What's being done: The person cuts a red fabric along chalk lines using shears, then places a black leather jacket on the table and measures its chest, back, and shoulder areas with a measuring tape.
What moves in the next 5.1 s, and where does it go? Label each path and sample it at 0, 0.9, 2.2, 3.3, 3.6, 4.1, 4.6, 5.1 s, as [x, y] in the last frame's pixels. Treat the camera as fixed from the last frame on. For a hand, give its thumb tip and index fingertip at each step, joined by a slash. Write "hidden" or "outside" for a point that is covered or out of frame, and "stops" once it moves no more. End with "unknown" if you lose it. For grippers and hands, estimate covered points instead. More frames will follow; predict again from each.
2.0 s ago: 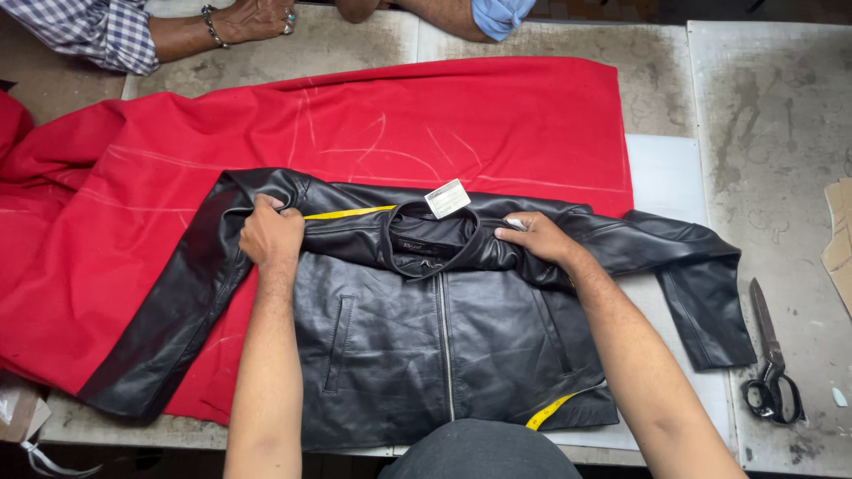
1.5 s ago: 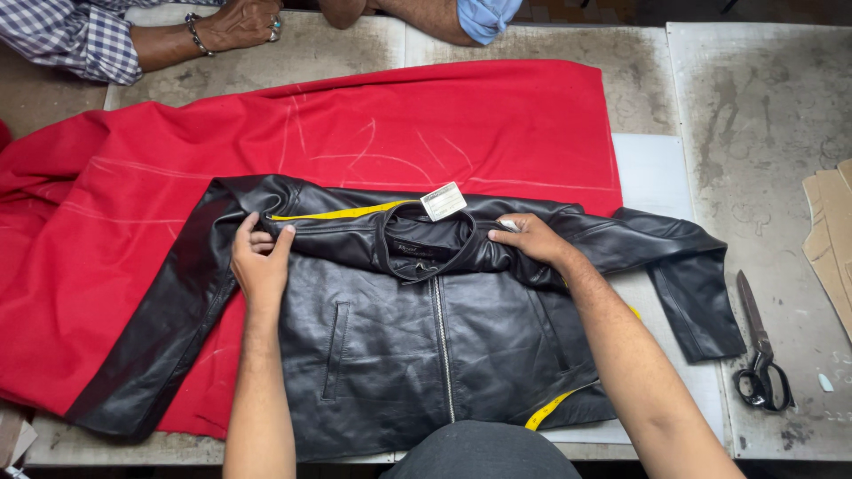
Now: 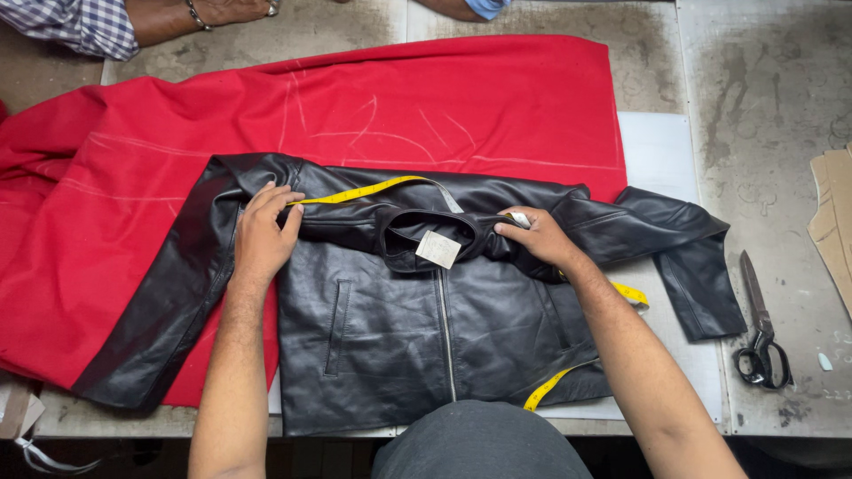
black leather jacket: [433, 290] [432, 270] [458, 297] [461, 290] [456, 278] stops
yellow and white measuring tape: [399, 180] hidden [680, 228] [616, 257] [610, 258] [608, 314] [527, 345] [454, 268]
left hand: [299, 206]/[300, 196] [298, 227]/[289, 200] [318, 233]/[305, 204] [411, 225]/[413, 194] [414, 257]/[384, 192] [510, 346]/[527, 321] [408, 401]/[398, 417] [315, 280]/[312, 274]

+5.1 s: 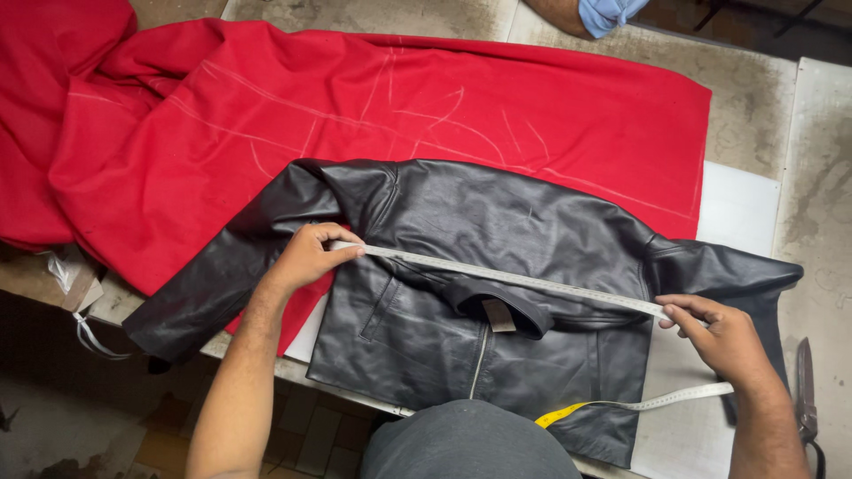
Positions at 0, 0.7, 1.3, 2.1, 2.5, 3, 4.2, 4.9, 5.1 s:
yellow and white measuring tape: [499, 277] [521, 282] [498, 278] [500, 272] [499, 274] [502, 268] [501, 267] [514, 263] [511, 265]
left hand: [362, 251]/[361, 245] [371, 251]/[368, 237] [365, 239]/[352, 234] [366, 239]/[352, 234] [366, 239]/[351, 235] [363, 243]/[349, 238] [367, 242]/[355, 232] [376, 241]/[363, 220] [376, 238]/[363, 220]
right hand: [671, 312]/[662, 299] [670, 336]/[664, 327] [644, 317]/[647, 312] [625, 317]/[659, 299] [635, 315]/[650, 312] [645, 295]/[647, 297] [643, 283]/[638, 291] [647, 284]/[645, 286] [646, 287]/[646, 287]

